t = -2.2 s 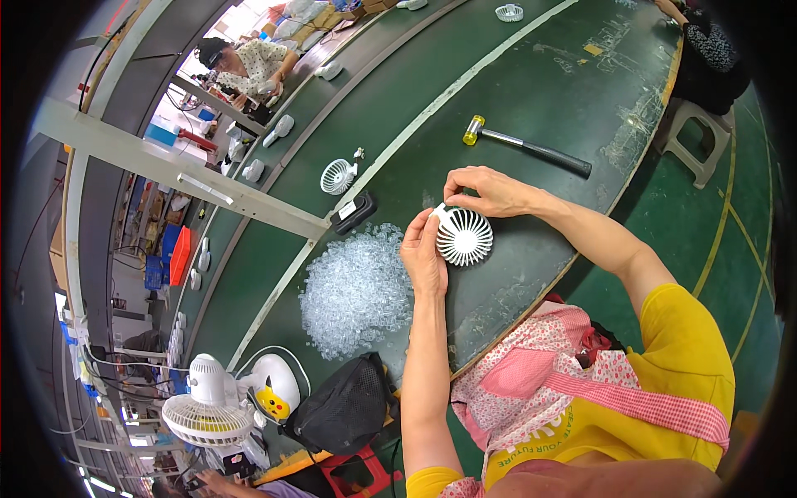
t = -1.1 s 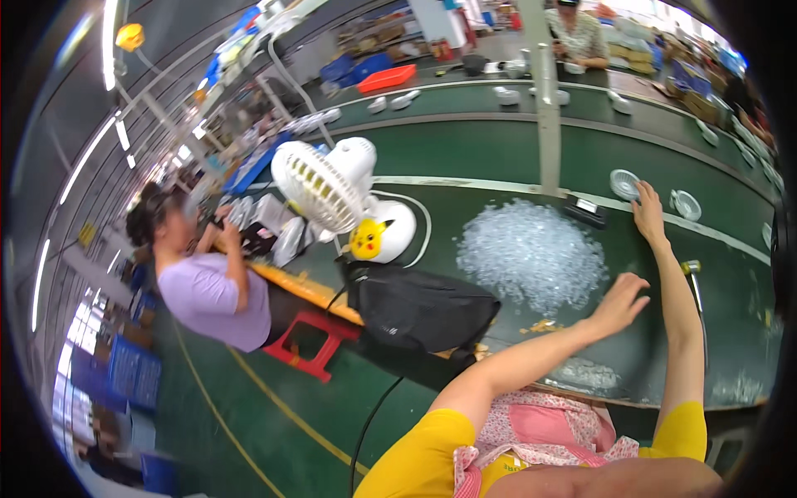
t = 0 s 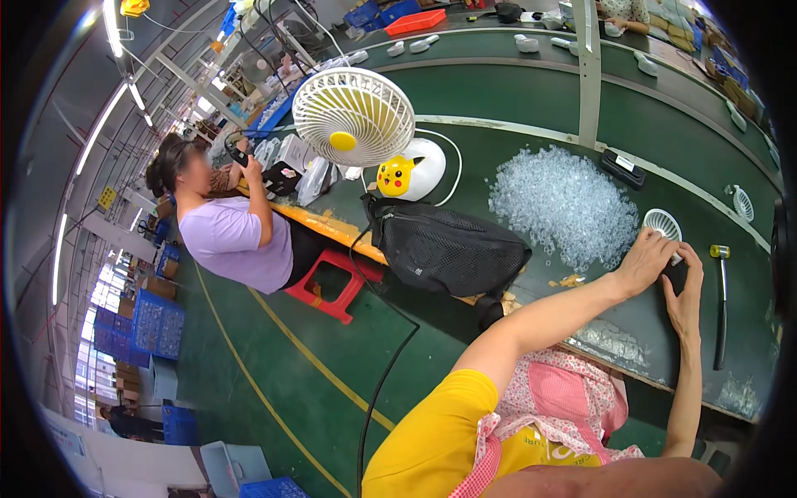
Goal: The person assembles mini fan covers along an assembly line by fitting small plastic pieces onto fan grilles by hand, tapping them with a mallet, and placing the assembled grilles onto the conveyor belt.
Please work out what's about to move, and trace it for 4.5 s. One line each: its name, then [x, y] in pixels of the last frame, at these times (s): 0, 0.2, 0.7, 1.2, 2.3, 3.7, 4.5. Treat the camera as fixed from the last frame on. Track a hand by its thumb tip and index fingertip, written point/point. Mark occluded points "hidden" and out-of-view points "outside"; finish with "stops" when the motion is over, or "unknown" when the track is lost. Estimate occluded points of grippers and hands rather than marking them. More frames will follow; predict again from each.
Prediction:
yellow-headed mallet: [722, 303] [722, 303] [722, 303] [722, 303] [722, 303] [722, 303] [737, 269]
white fan grille: [661, 229] [658, 230] [652, 228] [658, 230] [674, 284] [682, 278] [680, 276]
left hand: [666, 259]/[675, 247] [668, 261]/[675, 254] [669, 262]/[668, 260] [673, 255]/[672, 253] [688, 267]/[684, 264] [674, 309]/[681, 281] [664, 298]/[676, 275]
right hand: [673, 279]/[682, 251] [679, 272]/[686, 249] [678, 270]/[677, 269] [687, 266]/[686, 262] [701, 278]/[701, 268] [701, 272]/[699, 267] [732, 279]/[735, 265]

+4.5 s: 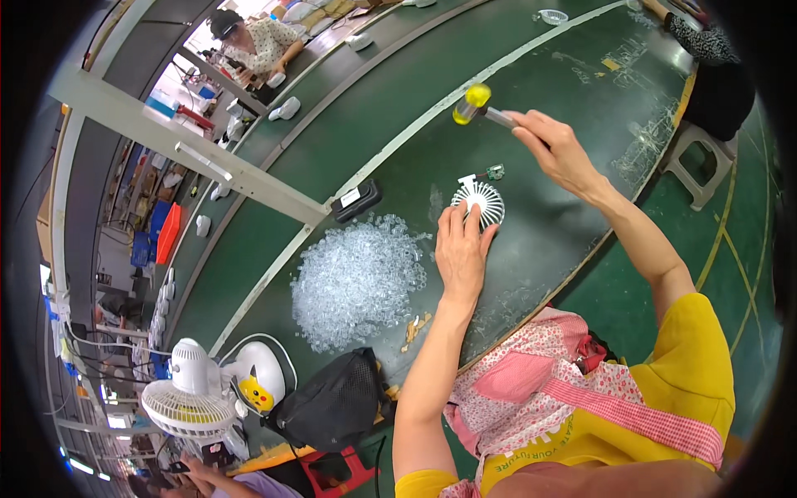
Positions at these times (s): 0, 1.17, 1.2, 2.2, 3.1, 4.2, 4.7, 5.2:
yellow-headed mallet: [513, 124] [537, 141] stops
white fan grille: [478, 207] [491, 190] [491, 189] [460, 232] [485, 208] [486, 214] [463, 238] [467, 236]
left hand: [492, 229]/[477, 207] [434, 224]/[430, 221] [434, 222]/[429, 220] [425, 209]/[426, 198] [447, 196]/[444, 195] [448, 194]/[452, 196] [428, 211]/[432, 205] [435, 210]/[440, 206]
right hand: [519, 137]/[509, 124] [483, 166]/[481, 166] [482, 165]/[481, 165] [454, 200]/[452, 191] [471, 173]/[465, 175] [473, 180]/[469, 181] [458, 197]/[458, 192] [458, 202]/[458, 199]

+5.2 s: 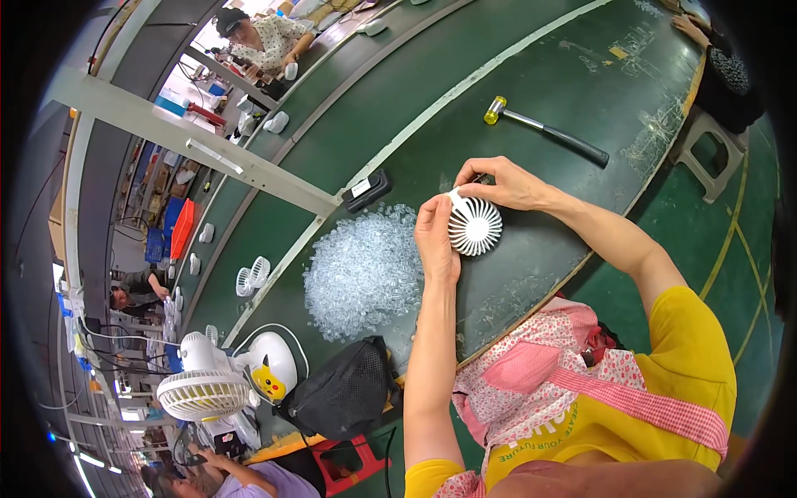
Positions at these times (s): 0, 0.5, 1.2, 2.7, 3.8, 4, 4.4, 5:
white fan grille: [474, 225] [460, 194] [418, 101] [445, 154] [461, 199] [456, 195] [466, 189] [461, 168]
left hand: [441, 200]/[446, 196] [448, 203]/[432, 188] [498, 215]/[486, 196] [460, 190]/[406, 183] [474, 206]/[457, 191] [456, 204]/[445, 193] [460, 207]/[454, 200] [456, 200]/[432, 186]
right hand: [464, 192]/[464, 189] [468, 165]/[467, 160] [456, 142]/[451, 123] [476, 140]/[459, 142] [471, 208]/[467, 199] [470, 200]/[469, 192] [472, 203]/[472, 195] [463, 151]/[464, 145]

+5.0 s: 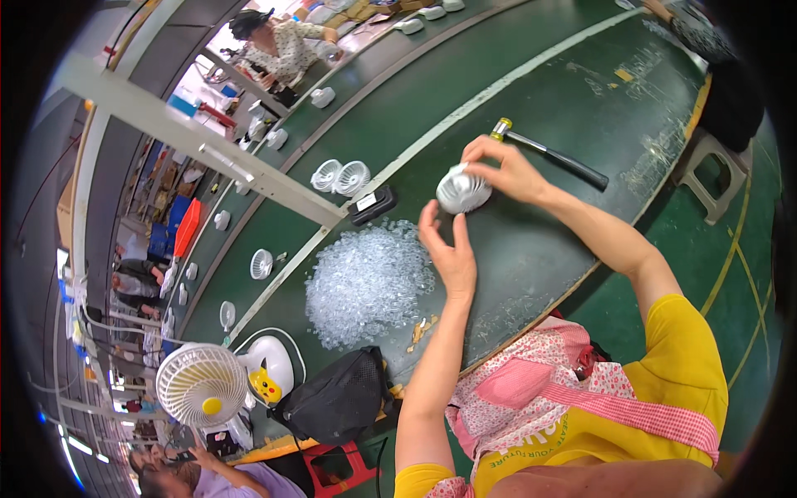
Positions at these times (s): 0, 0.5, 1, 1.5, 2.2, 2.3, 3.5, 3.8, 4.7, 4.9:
white fan grille: [463, 189] [497, 64] stops
white fan grille: [352, 178] [357, 170] [404, 143] [454, 208] [433, 220] [434, 220] [470, 225] [477, 217] [473, 223] [471, 221]
left hand: [459, 218]/[436, 204] [486, 221]/[480, 211] [462, 222]/[445, 203] [483, 224]/[481, 205] [462, 222]/[457, 215] [462, 223]/[457, 216] [478, 208]/[461, 199] [506, 228]/[486, 205] [505, 228]/[489, 205] [501, 231]/[487, 212]
right hand: [468, 171]/[469, 166] [388, 166]/[378, 152] [451, 146]/[443, 141] [489, 175]/[472, 178] [474, 216]/[467, 210] [475, 214]/[471, 211] [483, 183]/[483, 183] [493, 178]/[492, 174] [550, 141]/[546, 129] [535, 147]/[525, 133]

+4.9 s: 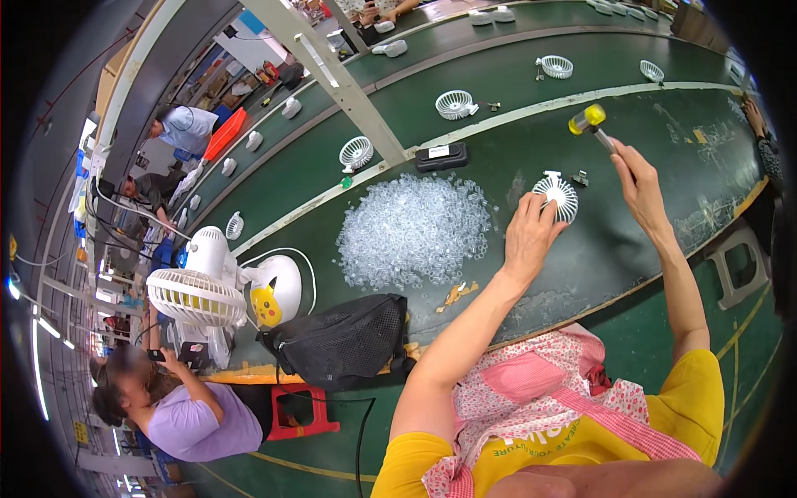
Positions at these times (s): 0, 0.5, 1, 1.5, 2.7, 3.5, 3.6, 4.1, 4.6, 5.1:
yellow-headed mallet: [623, 159] [633, 194] [630, 183] stops
white fan grille: [554, 200] [557, 204] [553, 208] [554, 209] [542, 219] [542, 226] [539, 226] [560, 230] [547, 204] [543, 202]
left hand: [561, 226]/[555, 203] [551, 219]/[545, 202] [490, 217]/[486, 208] [515, 213]/[509, 211] [518, 193]/[518, 184] [515, 193]/[513, 184] [514, 194]/[515, 186] [526, 200]/[532, 190] [523, 199]/[522, 187] [522, 200]/[520, 188]
right hand: [616, 162]/[611, 146] [591, 169]/[585, 152] [557, 182]/[556, 178] [557, 180]/[555, 177] [541, 189]/[539, 183] [537, 191]/[532, 190] [537, 191]/[529, 190] [548, 191]/[540, 192] [550, 197]/[553, 189] [547, 199]/[553, 194]

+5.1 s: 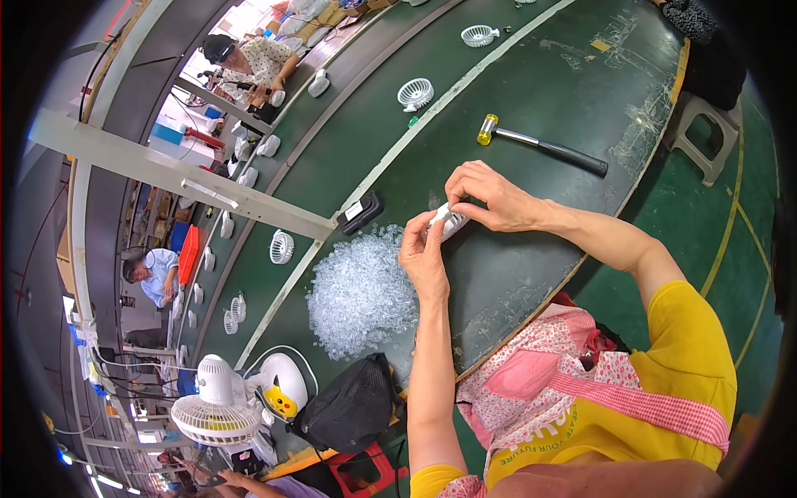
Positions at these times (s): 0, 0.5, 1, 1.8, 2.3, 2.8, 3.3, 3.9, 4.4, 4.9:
white fan grille: [448, 223] [443, 225] [431, 181] [400, 97] stops
white fan grille: [281, 247] [281, 247] [281, 247] [311, 198] [317, 181] [451, 210] [442, 221] [398, 231] [400, 226] [432, 231]
left hand: [438, 223]/[431, 213] [443, 222]/[438, 214] [436, 215]/[416, 203] [484, 219]/[474, 201] [472, 215]/[464, 200] [463, 219]/[460, 197] [475, 224]/[477, 209] [433, 225]/[425, 214] [433, 222]/[430, 220] [445, 218]/[438, 217]
right hand: [459, 212]/[461, 205] [458, 220]/[457, 211] [447, 160]/[450, 158] [328, 193]/[316, 186] [360, 171]/[354, 169] [455, 178]/[446, 180] [444, 175]/[438, 172] [446, 209]/[445, 206] [441, 213]/[435, 205] [449, 211]/[447, 210]

